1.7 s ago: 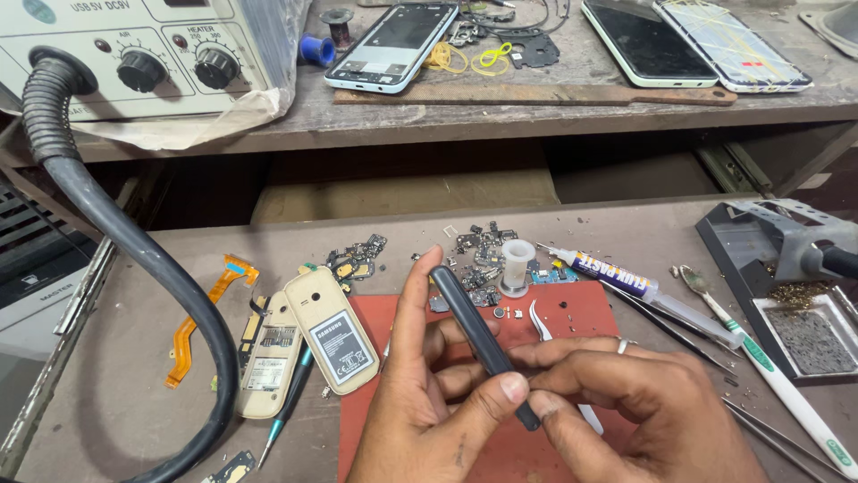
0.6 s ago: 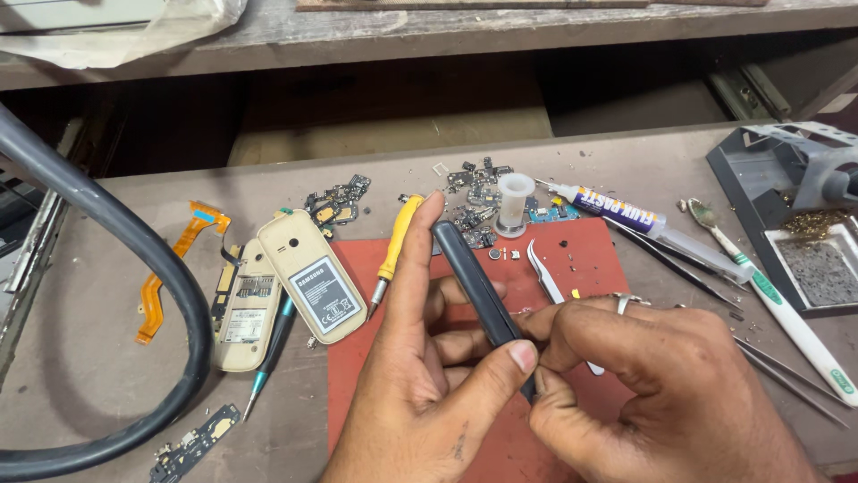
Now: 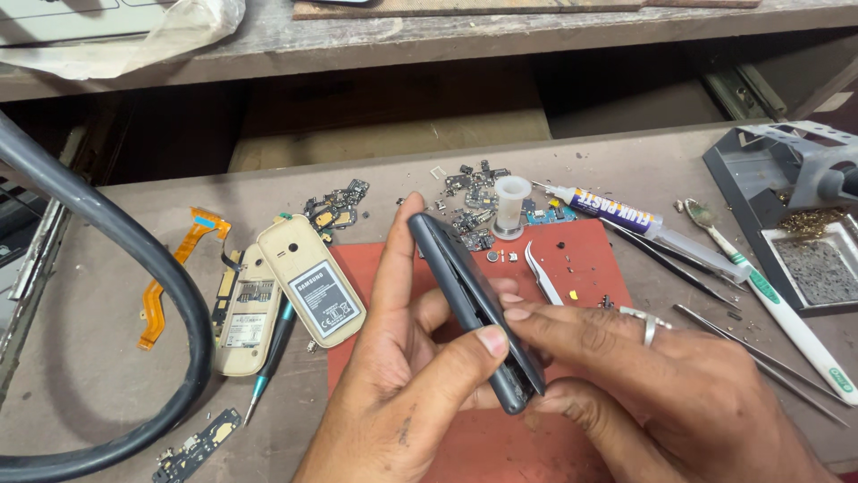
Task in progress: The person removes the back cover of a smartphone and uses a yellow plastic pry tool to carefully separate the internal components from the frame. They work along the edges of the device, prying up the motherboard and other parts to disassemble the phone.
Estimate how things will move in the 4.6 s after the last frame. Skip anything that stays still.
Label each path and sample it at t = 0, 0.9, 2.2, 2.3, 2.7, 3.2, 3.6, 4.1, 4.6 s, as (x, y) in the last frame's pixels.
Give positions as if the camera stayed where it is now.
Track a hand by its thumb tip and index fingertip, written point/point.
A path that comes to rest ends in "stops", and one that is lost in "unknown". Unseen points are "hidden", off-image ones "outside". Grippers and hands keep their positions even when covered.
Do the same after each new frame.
black phone body: (468, 314) (466, 327) (471, 330) (472, 331) (465, 328) (468, 330) (466, 327) (447, 323) (453, 323)
dark grey phone back cover: (487, 303) (527, 279) (595, 267) (594, 270) (602, 263) stops
curved silver tweezers: (550, 293) (550, 293) (550, 293) (550, 293) (550, 293) (561, 298) (575, 295) (602, 318) (615, 304)
left hand: (483, 335)/(411, 208) (464, 359)/(415, 211) (456, 373)/(425, 223) (457, 373)/(422, 224) (446, 363)/(419, 221) (452, 367)/(426, 221) (446, 369)/(423, 217) (439, 353)/(417, 222) (443, 344)/(421, 223)
right hand: (553, 393)/(525, 313) (637, 344)/(589, 282) (643, 317)/(669, 333) (640, 312)/(670, 325) (573, 334)/(604, 312) (559, 324)/(585, 324) (580, 321)/(600, 324) (613, 338)/(625, 328) (634, 332)/(642, 314)

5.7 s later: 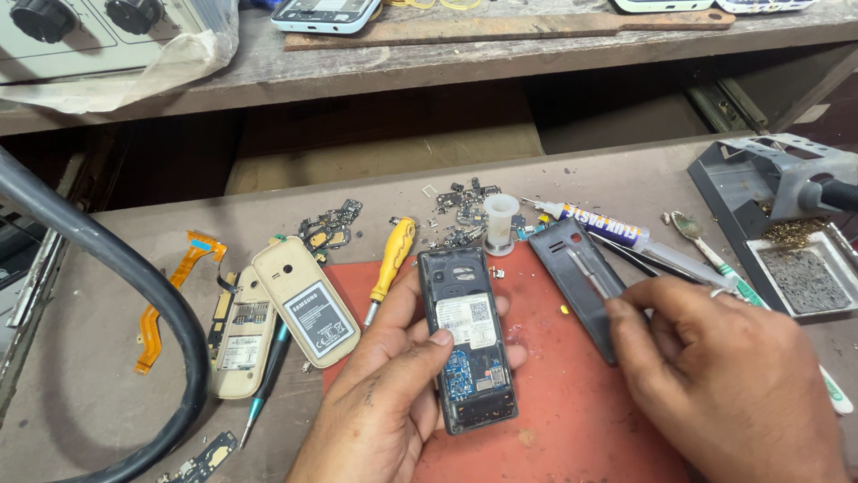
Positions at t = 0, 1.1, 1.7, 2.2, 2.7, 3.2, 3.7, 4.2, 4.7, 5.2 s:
black phone body: (466, 339) (467, 344) (474, 345) (464, 338) (477, 341) (359, 305) (362, 311) (493, 323) (488, 322) (483, 327)
dark grey phone back cover: (589, 284) (584, 273) (589, 274) (557, 253) stops
curved silver tweezers: (605, 297) (570, 306) (569, 307) (575, 314) stops
yellow-handled screwdriver: (389, 267) (389, 267) (389, 267) (389, 267) (389, 267) (391, 253) (408, 239) (565, 157) (668, 240) (571, 285)
left hand: (439, 343)/(458, 264) (442, 358)/(461, 266) (453, 357)/(471, 265) (443, 346)/(451, 252) (465, 363)/(470, 278) (342, 329)/(346, 248) (340, 341)/(354, 253) (474, 329)/(480, 281) (484, 364)/(455, 282) (470, 388)/(442, 303)
right hand: (619, 313)/(638, 313) (587, 303)/(610, 301) (590, 304)/(612, 312) (651, 278)/(649, 260) (640, 247)/(631, 232) (437, 245)/(388, 238) (444, 246)/(395, 234) (588, 173)/(583, 143) (726, 209)/(678, 215) (562, 317)/(609, 228)

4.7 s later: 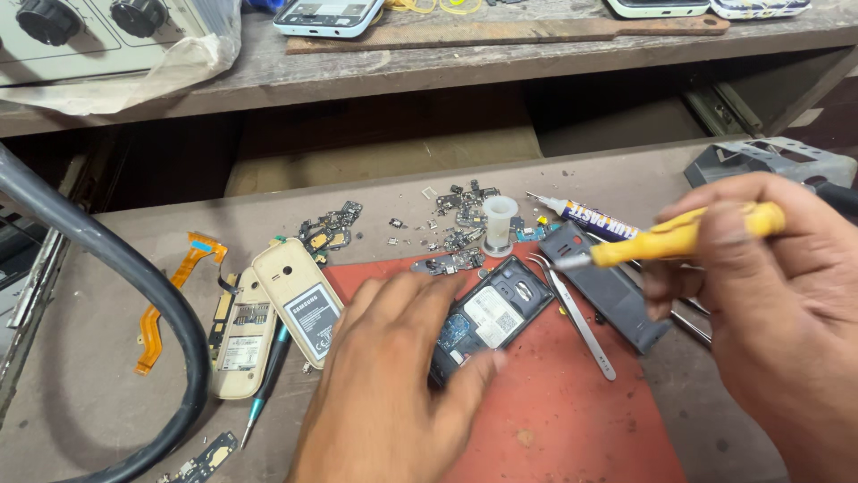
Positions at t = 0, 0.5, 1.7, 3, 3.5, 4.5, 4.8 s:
yellow-handled screwdriver: (664, 240) (569, 285) (513, 316) (518, 319) (522, 314) stops
left hand: (482, 363)/(454, 281) (468, 386)/(440, 302) stops
right hand: (720, 209)/(674, 215) (560, 316)/(606, 227) (513, 348)/(530, 279) (532, 324)/(536, 281) (555, 305)/(540, 276) (552, 305)/(540, 265) (540, 312)/(543, 267)

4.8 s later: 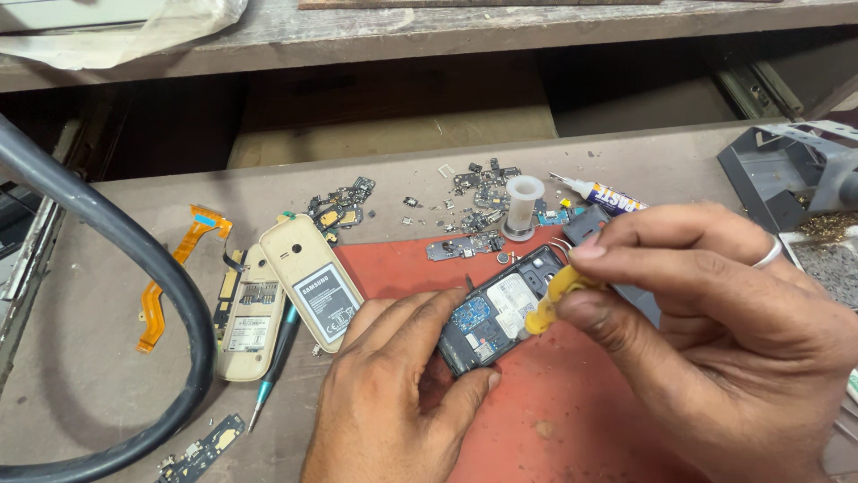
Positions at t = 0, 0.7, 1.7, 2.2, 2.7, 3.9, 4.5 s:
yellow-handled screwdriver: (555, 298) (575, 292) (567, 294) (571, 298) (569, 309) (558, 298) (579, 289)
right hand: (575, 300)/(583, 250) (619, 297)/(621, 250) (606, 300)/(604, 245) (611, 304)/(613, 256) (584, 306)/(619, 273) (578, 290)/(589, 246) (619, 279)/(622, 230)

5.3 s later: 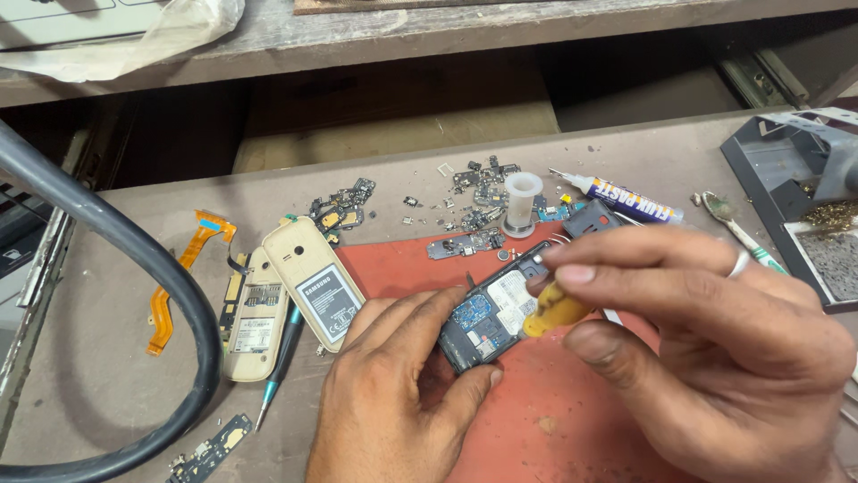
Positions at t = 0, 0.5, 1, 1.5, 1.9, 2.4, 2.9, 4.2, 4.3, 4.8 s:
yellow-handled screwdriver: (552, 310) (549, 306) (555, 293) (564, 287) (557, 297) (563, 290) stops
right hand: (585, 320)/(585, 276) (572, 308)/(570, 267) (590, 289)/(592, 236) (599, 294)/(597, 236) (592, 296)/(586, 258) (595, 302)/(601, 233) (604, 307)/(604, 235) (598, 294)/(596, 230) (588, 291)/(594, 232) (591, 292)/(594, 235)

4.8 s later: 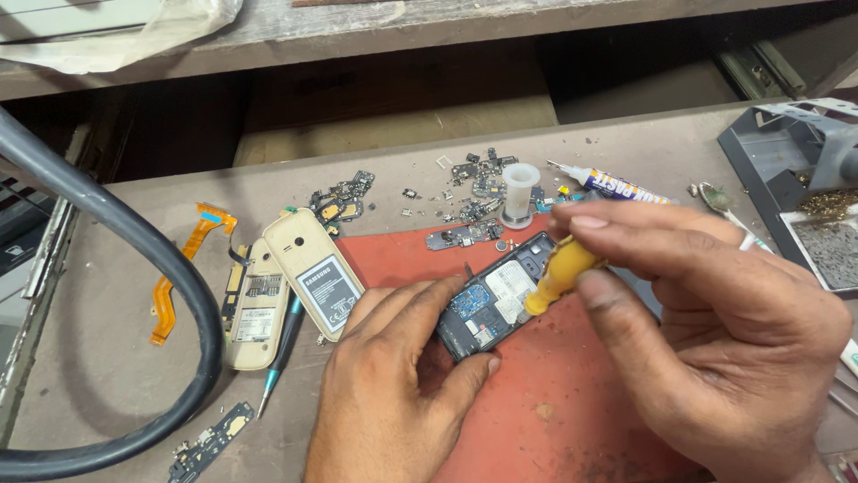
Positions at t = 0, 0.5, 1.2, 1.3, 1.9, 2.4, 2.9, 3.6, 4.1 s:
yellow-handled screwdriver: (559, 274) (557, 278) (555, 289) (558, 283) (556, 282) (553, 277) (550, 283) (543, 285) (543, 275)
right hand: (588, 277)/(590, 220) (582, 278)/(590, 220) (566, 283)/(587, 232) (573, 281)/(596, 233) (572, 292)/(586, 242) (569, 275)/(583, 217) (563, 276)/(581, 223) (544, 281)/(559, 231) (554, 281)/(563, 213)

